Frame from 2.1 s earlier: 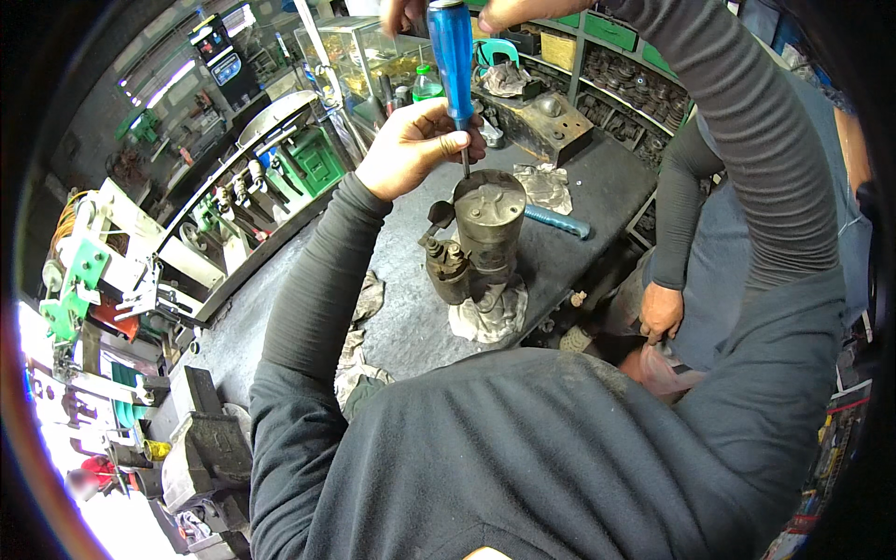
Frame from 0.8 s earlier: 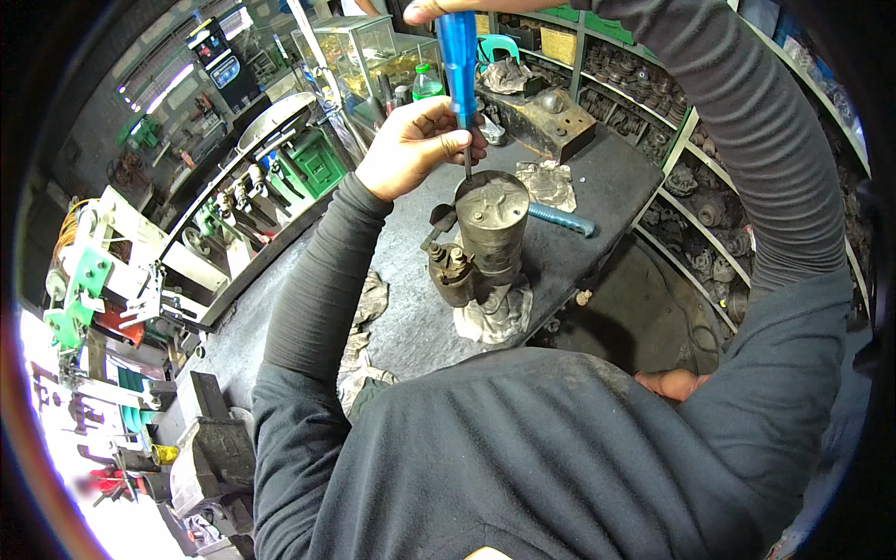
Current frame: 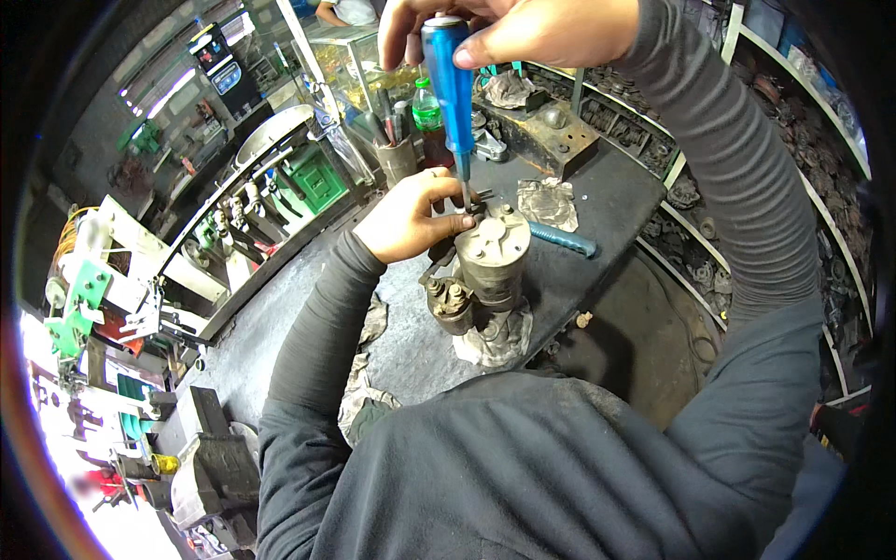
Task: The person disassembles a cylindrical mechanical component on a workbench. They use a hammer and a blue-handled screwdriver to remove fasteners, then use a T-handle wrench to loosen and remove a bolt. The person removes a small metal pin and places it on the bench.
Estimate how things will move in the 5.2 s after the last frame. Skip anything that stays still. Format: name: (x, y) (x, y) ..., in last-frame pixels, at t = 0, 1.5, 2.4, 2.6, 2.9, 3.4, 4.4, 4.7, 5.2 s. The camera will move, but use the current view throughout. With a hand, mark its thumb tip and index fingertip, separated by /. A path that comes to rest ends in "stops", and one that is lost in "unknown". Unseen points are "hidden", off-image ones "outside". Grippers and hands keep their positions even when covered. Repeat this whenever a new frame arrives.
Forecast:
blue-handled screwdriver: (456, 115) hidden (520, 237) stops
cylindrical starter motor: (489, 273) (489, 273) (489, 273) (489, 273) (489, 273) (489, 273) (489, 273) (494, 251) (495, 261)
three-way T-handle socket wrench: hidden hidden hidden hidden (150, 309) (110, 263) (648, 221) (594, 107) (476, 107)
left hand: (469, 223)/(471, 200) (453, 175)/(434, 169) (447, 280)/(443, 271) (441, 293)/(430, 271) (376, 409)/(368, 398) (329, 486)/(323, 482) (432, 314)/(410, 277) (518, 269)/(463, 207) (514, 264)/(459, 212)
right hand: (458, 63)/(387, 60) (468, 245)/(452, 235) (437, 107)/(400, 91) (186, 264)/(162, 262) (168, 304)/(158, 298) (122, 256)/(110, 246) (635, 211)/(628, 214) (578, 117)/(571, 120) (482, 132)/(478, 131)

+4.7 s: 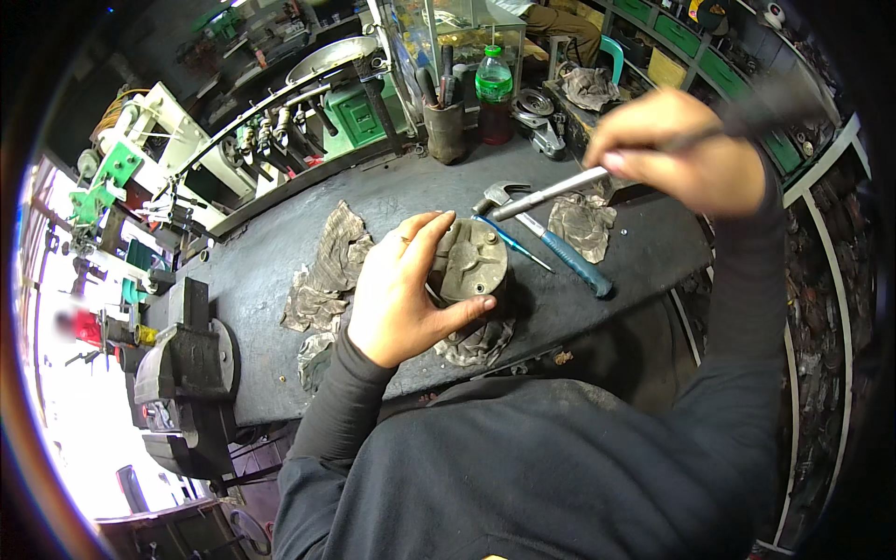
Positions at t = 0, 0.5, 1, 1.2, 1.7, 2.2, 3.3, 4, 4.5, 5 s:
cylindrical starter motor: (469, 273) (470, 282) (485, 295) (487, 295) (478, 296) (477, 292) (461, 292) (445, 302) (459, 310) (467, 309)
three-way T-handle socket wrench: (637, 158) (481, 115) (458, 135) (470, 124) (463, 90) (490, 87) (502, 174) (492, 164) (552, 168) (527, 183)
left hand: (484, 302)/(448, 218) (484, 294)/(446, 219) (476, 225)/(475, 204) (468, 212)/(476, 202) (466, 216)/(491, 185) (474, 208)/(494, 188) (508, 187)/(527, 178) (544, 241)/(521, 190) (524, 279)/(506, 210) (524, 282)/(511, 202)
right hand: (610, 164)/(602, 163) (477, 148)/(479, 143) (397, 143)/(354, 64) (416, 165)/(349, 113) (402, 137)/(392, 77) (406, 124)/(417, 97) (411, 16)/(425, 1) (394, 32)/outside outside (397, 31)/(404, 4)

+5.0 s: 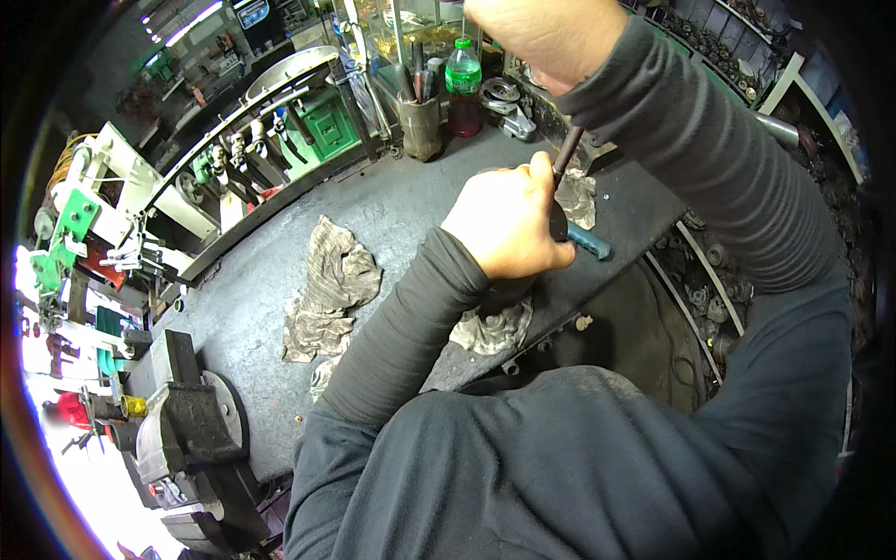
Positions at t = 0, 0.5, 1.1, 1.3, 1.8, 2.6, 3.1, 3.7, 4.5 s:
cylindrical starter motor: (511, 280) (488, 272) (486, 246) (460, 247) (466, 246) (472, 246) (471, 245) (490, 271) (549, 266)
three-way T-handle socket wrench: (574, 137) (547, 122) (797, 155) (510, 30) (575, 65) (595, 96) (585, 88) (564, 88) (598, 110)
left hand: (561, 240)/(533, 167) (557, 220)/(519, 149) (554, 240)/(540, 195) (542, 237)/(530, 193) (556, 234)/(538, 183) (554, 234)/(538, 176) (556, 236)/(531, 167) (558, 234)/(523, 163) (579, 109)/(590, 99)
right hand: (442, 0)/outside (412, 25)/(417, 5) (446, 62)/(449, 46) (446, 60)/(431, 44) (442, 78)/outside (532, 98)/(546, 87) (701, 118)/(657, 113) (603, 17)/(562, 36) (650, 152)/(616, 151)

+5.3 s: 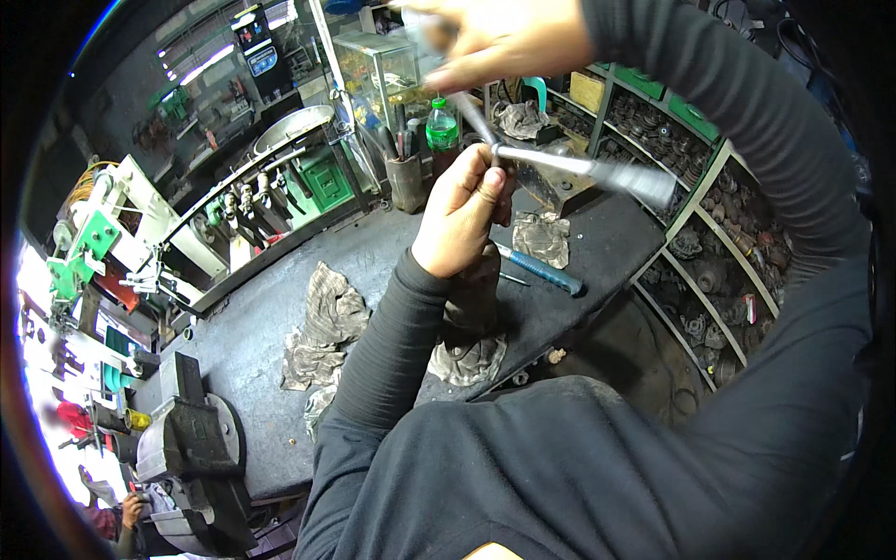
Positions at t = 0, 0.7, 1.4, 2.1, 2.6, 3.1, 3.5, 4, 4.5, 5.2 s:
three-way T-handle socket wrench: (497, 150) (475, 157) (464, 155) (468, 156) (454, 152) (509, 143) (475, 142) (432, 180) (433, 187) (424, 172)
left hand: (496, 173)/(505, 175) (493, 175)/(504, 174) (488, 175)/(494, 175) (499, 174)/(502, 174) (479, 170)/(486, 169) (504, 177)/(510, 169) (494, 172)/(497, 158) (431, 203)/(448, 202) (432, 206)/(447, 205) (433, 206)/(436, 165)
right hand: (474, 101)/(413, 97) (492, 80)/(474, 39) (482, 107)/(430, 47) (418, 108)/(392, 98) (501, 112)/(433, 113) (465, 108)/(391, 89) (495, 149)/(489, 122) (435, 188)/(440, 166) (452, 186)/(440, 170) (431, 257)/(430, 218)

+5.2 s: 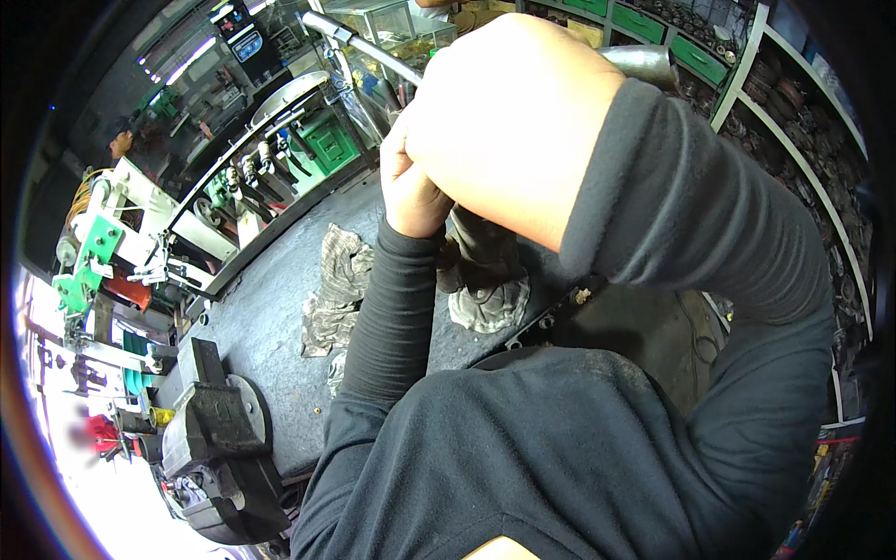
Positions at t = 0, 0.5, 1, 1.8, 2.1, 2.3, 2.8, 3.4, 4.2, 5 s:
cylindrical starter motor: (484, 249) (484, 249) (473, 234) (441, 227) (439, 224) (434, 229) (377, 183) (434, 204) (426, 228) (462, 212)
three-way T-handle socket wrench: (441, 95) (323, 37) (407, 70) (375, 63) (349, 71) (350, 72) (377, 88) (327, 66) (349, 91) (451, 86)
left hand: (451, 135)/(450, 95) (452, 129)/(467, 118) (520, 159)/(469, 112) (522, 187)/(510, 160) (521, 184)/(509, 155) (523, 190)/(493, 152) (648, 248)/(650, 225) (579, 215)/(579, 194) (565, 223)/(564, 199) (577, 205)/(574, 183)
right hand: (458, 172)/(453, 134) (351, 116)/(349, 86) (305, 39)/(313, 50) (318, 38)/(329, 39) (300, 96)/(280, 71) (303, 104)/(276, 88) (296, 99)/(295, 106) (332, 105)/(313, 96) (344, 160)/(264, 118) (415, 139)/(404, 102)

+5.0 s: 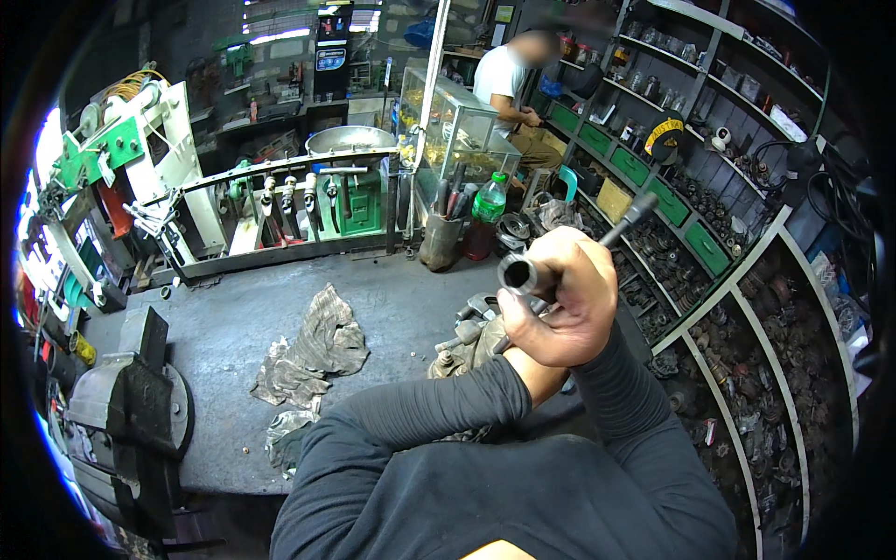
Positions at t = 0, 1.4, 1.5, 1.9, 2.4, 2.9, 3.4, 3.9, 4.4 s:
cylindrical starter motor: (476, 347) (494, 354) (495, 351) (487, 356) (497, 372) stops
three-way T-handle socket wrench: (560, 273) (578, 261) (583, 265) (549, 279) (542, 281) (555, 279) (565, 319) (539, 278) (525, 276)
left hand: (571, 373)/(574, 352) (566, 365)/(558, 349) (566, 366)/(560, 354) (589, 396)/(590, 385) (531, 296)/(546, 297) (539, 304)/(540, 303) (528, 299)/(538, 289) (516, 302)/(527, 297) (520, 297)/(535, 292)
right hand: (505, 298)/(520, 268) (658, 217)/(627, 251) (606, 186)/(573, 200) (535, 293)/(509, 264) (635, 357)/(579, 338) (489, 224)/(420, 181) (532, 286)/(462, 214) (623, 286)/(565, 228) (536, 186)/(475, 161)

